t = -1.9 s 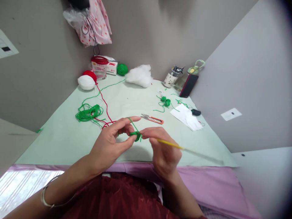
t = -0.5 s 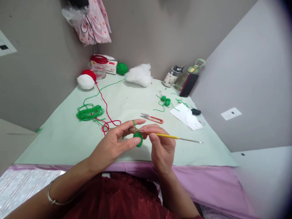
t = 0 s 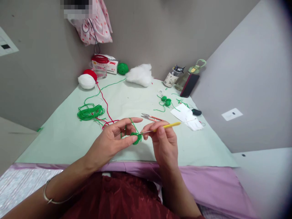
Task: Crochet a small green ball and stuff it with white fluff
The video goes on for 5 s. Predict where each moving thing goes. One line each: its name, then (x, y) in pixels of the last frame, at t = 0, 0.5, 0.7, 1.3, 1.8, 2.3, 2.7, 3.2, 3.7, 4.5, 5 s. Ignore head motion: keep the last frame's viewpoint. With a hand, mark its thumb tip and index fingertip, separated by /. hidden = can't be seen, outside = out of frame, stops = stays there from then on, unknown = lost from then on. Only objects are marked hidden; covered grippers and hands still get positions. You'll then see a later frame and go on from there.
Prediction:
yellow-handled crochet hook: (169, 126) (169, 146) (168, 136) (174, 133) (167, 126) (174, 139) (157, 167) (170, 131) (169, 137) (169, 131) (172, 129)
left hand: (140, 135)/(142, 121) (140, 131)/(143, 121) (139, 132)/(142, 121) (138, 130)/(141, 122) (138, 137)/(142, 122) (135, 136)/(138, 126) (135, 135)/(140, 121) (137, 130)/(140, 118) (140, 135)/(144, 122) (139, 134)/(145, 123) (137, 136)/(143, 125)
right hand: (159, 126)/(151, 131) (150, 138)/(144, 134) (154, 131)/(146, 132) (156, 132)/(150, 130) (158, 125)/(150, 129) (155, 136)/(147, 135) (141, 145)/(134, 140) (160, 130)/(153, 132) (155, 132)/(149, 132) (153, 129)/(147, 129) (159, 130)/(149, 132)

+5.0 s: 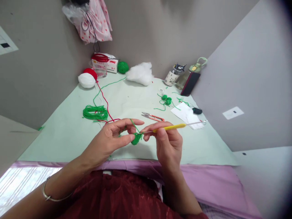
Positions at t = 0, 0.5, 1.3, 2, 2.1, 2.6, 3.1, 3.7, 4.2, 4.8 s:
yellow-handled crochet hook: (172, 127) (146, 164) (173, 128) (168, 132) (168, 134) (172, 132) (169, 127) (174, 144) (172, 156) (149, 171)
left hand: (137, 134)/(143, 123) (140, 132)/(141, 118) (138, 136)/(145, 122) (141, 134)/(142, 114) (142, 135)/(140, 112) (141, 133)/(144, 118) (142, 138)/(145, 118) (138, 134)/(144, 122) (140, 135)/(143, 120) (142, 134)/(144, 121)
right hand: (159, 128)/(149, 130) (141, 142)/(133, 138) (162, 127)/(155, 130) (152, 131)/(147, 129) (149, 133)/(144, 130) (157, 131)/(150, 133) (157, 127)/(151, 131) (151, 139)/(144, 139) (150, 142)/(141, 142) (142, 144)/(131, 142)

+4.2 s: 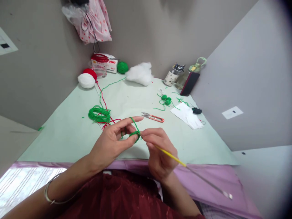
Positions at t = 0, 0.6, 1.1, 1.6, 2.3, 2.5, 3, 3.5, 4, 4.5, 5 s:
yellow-handled crochet hook: (171, 156) (149, 170) (169, 152) (174, 140) (165, 137) (161, 151) (168, 132) (170, 126) (176, 142) (168, 160) (151, 166)
small green crochet piece: (135, 136) (136, 138) (137, 138) (133, 136) (137, 136) (137, 138) (142, 138) (136, 139) (134, 137) stops
left hand: (140, 135)/(143, 119) (141, 134)/(144, 120) (142, 135)/(138, 113) (138, 132)/(142, 119) (142, 131)/(143, 116) (143, 130)/(148, 123) (140, 135)/(147, 122) (138, 137)/(145, 121) (139, 135)/(142, 120) (137, 134)/(142, 127) (140, 135)/(141, 116)
right hand: (150, 142)/(141, 141) (141, 143)/(131, 142) (149, 139)/(141, 137) (156, 135)/(149, 135) (146, 132)/(140, 130) (146, 135)/(141, 132) (151, 129)/(145, 129) (158, 126)/(150, 131) (155, 138)/(146, 139) (147, 145)/(139, 142) (139, 142)/(132, 139)

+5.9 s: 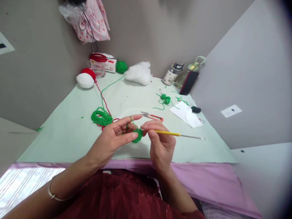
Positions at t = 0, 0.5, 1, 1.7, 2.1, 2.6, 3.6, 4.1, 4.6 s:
yellow-handled crochet hook: (167, 133) (160, 156) (168, 130) (166, 130) (165, 136) (164, 131) (177, 137) (174, 136) (173, 136)
small green crochet piece: (137, 136) (137, 140) (138, 138) (135, 138) (138, 142) (136, 139) (135, 137) (136, 138) (135, 140)
left hand: (140, 132)/(142, 116) (141, 129)/(146, 124) (140, 133)/(143, 117) (140, 132)/(142, 118) (144, 138)/(144, 121) (143, 136)/(144, 123) (140, 133)/(140, 122) (141, 134)/(140, 121) (141, 135)/(139, 118)
right hand: (150, 129)/(145, 129) (146, 136)/(142, 131) (151, 128)/(146, 129) (156, 128)/(151, 129) (150, 132)/(145, 133) (146, 129)/(142, 130) (160, 132)/(154, 132) (157, 133)/(151, 134) (156, 134)/(150, 135)

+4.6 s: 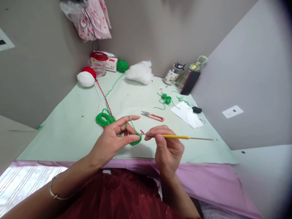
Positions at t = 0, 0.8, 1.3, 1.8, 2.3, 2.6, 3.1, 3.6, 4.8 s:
yellow-handled crochet hook: (175, 136) (173, 136) (168, 145) (167, 151) (169, 138) (170, 129) (173, 129) (169, 155) (185, 134)
left hand: (142, 134)/(139, 118) (142, 139)/(135, 110) (142, 137)/(133, 108) (145, 133)/(144, 119) (144, 136)/(144, 118) (142, 138)/(147, 119) (144, 143)/(145, 119) (136, 137)/(144, 122) (137, 131)/(144, 117)
right hand: (157, 134)/(151, 135) (157, 134)/(150, 136) (148, 138)/(142, 137) (148, 139)/(145, 135) (152, 132)/(148, 133) (159, 128)/(153, 131) (160, 130)/(152, 134) (147, 144)/(139, 144) (168, 132)/(161, 134)

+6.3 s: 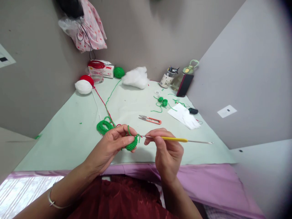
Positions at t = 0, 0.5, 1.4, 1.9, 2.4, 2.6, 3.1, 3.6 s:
yellow-handled crochet hook: (172, 139) (164, 143) (171, 144) (154, 176) (162, 160) (171, 136) (159, 149) (164, 130)
left hand: (136, 135)/(136, 136) (141, 140)/(137, 116) (137, 141)/(136, 119) (136, 138)/(135, 118) (135, 135)/(138, 121) (135, 136)/(138, 121) (136, 132)/(141, 124) (139, 141)/(141, 122)
right hand: (156, 136)/(151, 136) (146, 141)/(142, 140) (153, 141)/(146, 141) (139, 149)/(131, 146) (146, 145)/(140, 141) (157, 134)/(150, 135) (144, 137)/(139, 134) (151, 130)/(145, 133)

